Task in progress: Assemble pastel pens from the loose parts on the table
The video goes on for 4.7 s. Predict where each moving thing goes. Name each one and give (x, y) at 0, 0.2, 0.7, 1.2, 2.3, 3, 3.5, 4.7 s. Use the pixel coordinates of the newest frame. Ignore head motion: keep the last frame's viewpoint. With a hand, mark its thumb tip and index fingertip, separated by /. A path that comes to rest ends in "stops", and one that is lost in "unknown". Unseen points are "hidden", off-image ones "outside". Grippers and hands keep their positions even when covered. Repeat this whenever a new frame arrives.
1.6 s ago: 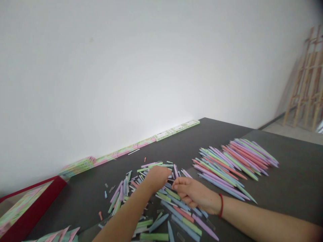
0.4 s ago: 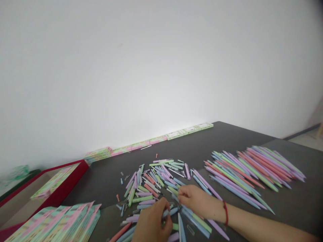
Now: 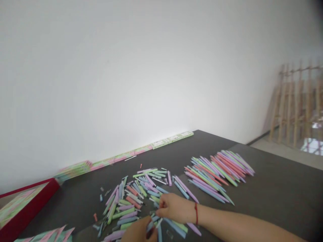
blue pen barrel: (150, 227) (149, 226) (145, 222) (150, 230) (152, 221) (132, 215) hidden outside
white pen refill: hidden (158, 210) (159, 205) (156, 218) (160, 206) (163, 196) (163, 197) (169, 232)

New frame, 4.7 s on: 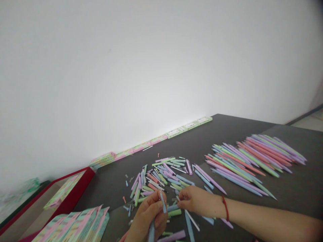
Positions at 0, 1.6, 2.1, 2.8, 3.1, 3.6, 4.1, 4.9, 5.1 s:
blue pen barrel: (152, 231) (162, 217) (162, 214) (170, 201) (173, 201) (151, 199) (157, 203) (171, 205) (164, 200)
small blue pen plunger: (163, 203) (175, 222) (175, 204) hidden hidden hidden hidden hidden hidden
small blue pen plunger: hidden hidden hidden hidden hidden hidden (189, 210) (182, 203) (175, 195)
left hand: (164, 201)/(163, 207) (151, 193)/(154, 201) (157, 194)/(159, 200) (162, 194)/(171, 202) (175, 205)/(181, 208) (153, 193)/(156, 205) (156, 193)/(163, 207) (181, 205)/(182, 213) (172, 199)/(174, 206)
right hand: (180, 207)/(182, 207) (180, 236)/(167, 220) (173, 202)/(172, 207) (175, 196)/(165, 196) (178, 190)/(168, 189) (184, 227)/(174, 220) (192, 218)/(185, 217) (184, 208)/(178, 200) (188, 187)/(184, 187)

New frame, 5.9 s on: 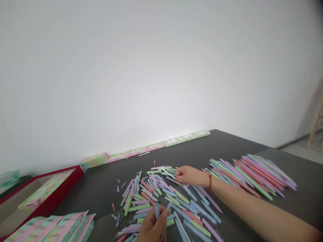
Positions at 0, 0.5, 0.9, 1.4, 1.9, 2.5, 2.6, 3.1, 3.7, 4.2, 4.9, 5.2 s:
blue pen barrel: (157, 212) (156, 212) (160, 218) (163, 217) (165, 220) (153, 214) (154, 216) (152, 215) (154, 217) (158, 218) (152, 218) (151, 213)
white pen refill: (173, 180) (171, 192) (171, 198) (169, 204) (170, 207) (153, 193) (154, 194) (152, 194) (154, 196) (160, 199) (151, 195) (152, 199)
small metal spring: hidden hidden hidden hidden hidden hidden hidden hidden hidden (161, 181) (161, 202) (160, 205)
left hand: (165, 210)/(167, 218) (165, 211)/(165, 219) (170, 217)/(168, 225) (171, 218)/(171, 217) (170, 214)/(173, 216) (153, 201)/(159, 209) (154, 202)/(160, 210) (152, 201)/(158, 209) (155, 202)/(161, 211) (160, 206)/(165, 216) (152, 202)/(158, 208) (158, 205)/(158, 211)
right hand: (177, 181)/(179, 184) (179, 179)/(178, 182) (180, 183)/(177, 189) (173, 194)/(171, 201) (172, 197)/(169, 204) (161, 190)/(161, 190) (155, 192)/(156, 187) (161, 187)/(161, 181) (156, 181)/(156, 182) (164, 182)/(161, 184) (169, 202)/(168, 205) (168, 207)/(169, 209)

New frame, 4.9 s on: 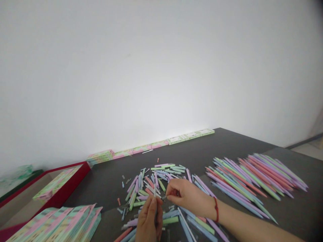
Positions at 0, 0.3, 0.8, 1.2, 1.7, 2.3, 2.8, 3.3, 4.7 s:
blue pen barrel: (155, 212) (155, 208) (156, 208) (154, 206) (156, 207) (160, 209) (157, 214) (158, 209) (162, 212)
white pen refill: (155, 191) (156, 195) (156, 194) (154, 191) (156, 193) (161, 196) (160, 199) (161, 196) (164, 197)
small metal spring: hidden hidden hidden hidden hidden hidden hidden (160, 175) (164, 185)
left hand: (156, 198)/(161, 204) (161, 201)/(162, 206) (162, 201)/(163, 209) (163, 199)/(160, 205) (163, 201)/(162, 207) (165, 203)/(166, 212) (163, 207)/(165, 213) (163, 204)/(166, 212) (167, 206)/(171, 214)
right hand: (172, 198)/(171, 201) (171, 203)/(173, 204) (170, 204)/(169, 210) (174, 197)/(174, 200) (169, 204)/(169, 210) (174, 177)/(176, 182) (128, 212)/(127, 217) (160, 176)/(160, 180) (162, 186)/(165, 187)

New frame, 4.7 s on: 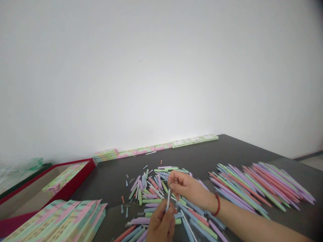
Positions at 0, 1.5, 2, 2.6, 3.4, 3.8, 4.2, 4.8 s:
white pen refill: (169, 198) (161, 194) (167, 196) (172, 200) hidden hidden hidden hidden
blue tapered pen tip section: hidden hidden (183, 168) (177, 179) (175, 196) (177, 201) (176, 207) (177, 209)
left hand: (172, 206)/(174, 215) (163, 201)/(167, 211) (167, 204)/(172, 215) (173, 210)/(178, 218) (175, 208)/(177, 215) (168, 210)/(170, 214) (167, 212)/(168, 217) (168, 213)/(168, 218)
right hand: (168, 186)/(170, 187) (188, 230)/(182, 221) (182, 170)/(184, 177) (175, 180)/(179, 185) (174, 201)/(175, 202) (174, 204)/(180, 211) (180, 204)/(184, 213) (182, 205)/(186, 215)

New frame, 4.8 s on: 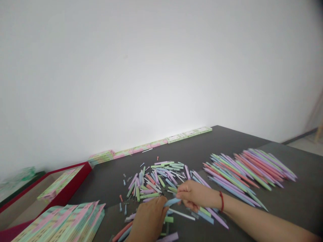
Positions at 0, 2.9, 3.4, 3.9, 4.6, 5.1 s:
white pen refill: hidden hidden (165, 192) (169, 195) (173, 201) hidden
blue tapered pen tip section: hidden hidden (194, 196) (185, 174) (180, 187) (179, 196)
right hand: (177, 197)/(181, 205) (212, 199)/(211, 194) (190, 198)/(197, 199) (183, 172)/(184, 178) (178, 187)/(178, 190) (179, 201)/(176, 200)

